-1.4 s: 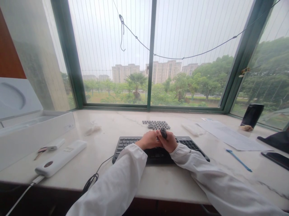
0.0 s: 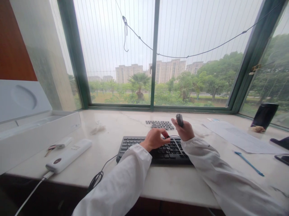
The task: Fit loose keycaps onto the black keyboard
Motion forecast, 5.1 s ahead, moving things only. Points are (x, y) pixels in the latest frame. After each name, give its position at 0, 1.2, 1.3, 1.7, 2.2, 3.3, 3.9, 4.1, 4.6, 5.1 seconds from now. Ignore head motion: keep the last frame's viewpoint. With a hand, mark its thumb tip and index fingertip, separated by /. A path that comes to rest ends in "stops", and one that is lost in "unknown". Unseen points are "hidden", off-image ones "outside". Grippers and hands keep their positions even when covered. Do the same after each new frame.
dark gray prying tool: (180, 121) (171, 128) (171, 128) (169, 128) (170, 128) (170, 128) (171, 128) (172, 129) (169, 129) (168, 128)
small black keycap: (168, 139) (152, 125) (152, 122) (150, 122) hidden hidden hidden hidden hidden hidden
left hand: (170, 139)/(168, 138) (153, 126)/(152, 125) (153, 124)/(152, 123) (151, 123)/(150, 122) (152, 124)/(151, 124) (153, 123)/(151, 122) (166, 126)/(163, 126) (163, 130)/(159, 131) (158, 131)/(153, 131) (160, 132)/(154, 134)
right hand: (172, 120)/(178, 129) (174, 130)/(174, 132) (175, 129)/(175, 131) (174, 130)/(174, 131) (175, 129)/(175, 130) (175, 129)/(175, 131) (176, 129)/(176, 130) (176, 129)/(176, 131) (173, 129)/(172, 130) (172, 129)/(172, 130)

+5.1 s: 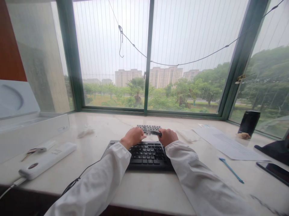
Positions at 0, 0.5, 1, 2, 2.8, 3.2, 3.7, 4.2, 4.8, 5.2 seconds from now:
dark gray prying tool: (156, 133) (155, 134) (155, 134) (166, 125) (165, 129) (164, 131) (153, 133) (147, 140) (151, 133) (151, 132)
left hand: (147, 136)/(142, 138) (149, 140)/(144, 140) (149, 140)/(145, 141) (152, 148)/(151, 147) (152, 151)/(152, 148) (152, 150)/(151, 148) (150, 150)/(150, 147) (148, 147)/(149, 147) (148, 136)/(146, 136) (147, 135)/(147, 135)
right hand: (160, 134)/(160, 135) (159, 135)/(159, 136) (159, 135)/(159, 136) (160, 123)/(160, 132) unknown

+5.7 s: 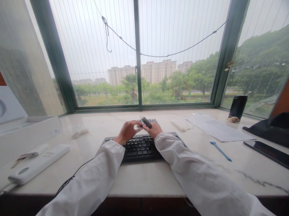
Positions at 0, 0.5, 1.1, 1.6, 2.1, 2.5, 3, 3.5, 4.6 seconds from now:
dark gray prying tool: (147, 123) (148, 124) (150, 126) (151, 126) (153, 127) (152, 127) (152, 127) (152, 127) (152, 121)
small black keycap: (141, 126) (138, 125) (133, 126) (133, 123) (135, 123) (134, 123) (134, 123) hidden hidden
left hand: (142, 128)/(143, 126) (139, 127)/(140, 124) (133, 126)/(133, 125) (133, 124)/(134, 123) (135, 125)/(135, 123) (135, 125)/(135, 123) (135, 125)/(135, 123) (135, 125)/(135, 123) (144, 137)/(142, 136)
right hand: (143, 127)/(144, 129) (148, 126)/(148, 127) (157, 130)/(157, 129) (158, 130)/(158, 130) (158, 131)/(158, 130) (158, 131)/(158, 130) (158, 131)/(158, 131) (158, 131)/(158, 130) (153, 122)/(155, 126)

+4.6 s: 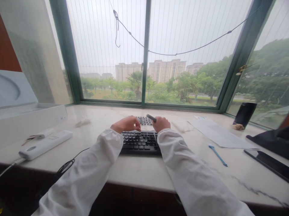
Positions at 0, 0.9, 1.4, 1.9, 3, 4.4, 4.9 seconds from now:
dark gray prying tool: (152, 118) (155, 121) (157, 123) (156, 122) (155, 120) (155, 122) (150, 121)
left hand: (142, 133)/(141, 131) (145, 142)/(145, 140) stops

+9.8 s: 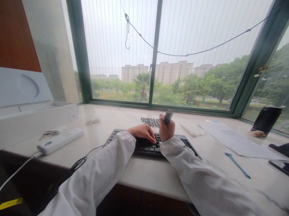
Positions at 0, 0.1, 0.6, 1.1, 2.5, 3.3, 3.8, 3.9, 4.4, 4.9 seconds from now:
dark gray prying tool: (168, 117) (172, 114) (159, 121) (158, 121) (159, 125) (159, 125) (159, 125) (159, 125) (159, 125) (167, 117)
small black keycap: hidden hidden (153, 125) (153, 126) (140, 123) (144, 122) (143, 122) (143, 122) hidden hidden
left hand: (156, 144)/(155, 141) (156, 143)/(155, 141) (154, 126)/(152, 127) (155, 129)/(154, 124) (140, 123)/(140, 122) (144, 123)/(144, 122) (144, 122)/(143, 121) (144, 123)/(143, 121) (146, 120)/(145, 119) (159, 145)/(158, 141)
right hand: (161, 115)/(159, 124) (165, 112)/(163, 121) (155, 126)/(155, 127) (155, 127)/(156, 129) (165, 130)/(165, 130) (165, 130)/(164, 129) (165, 129)/(164, 129) (164, 129)/(164, 129) (164, 129)/(164, 129) (165, 117)/(163, 124)

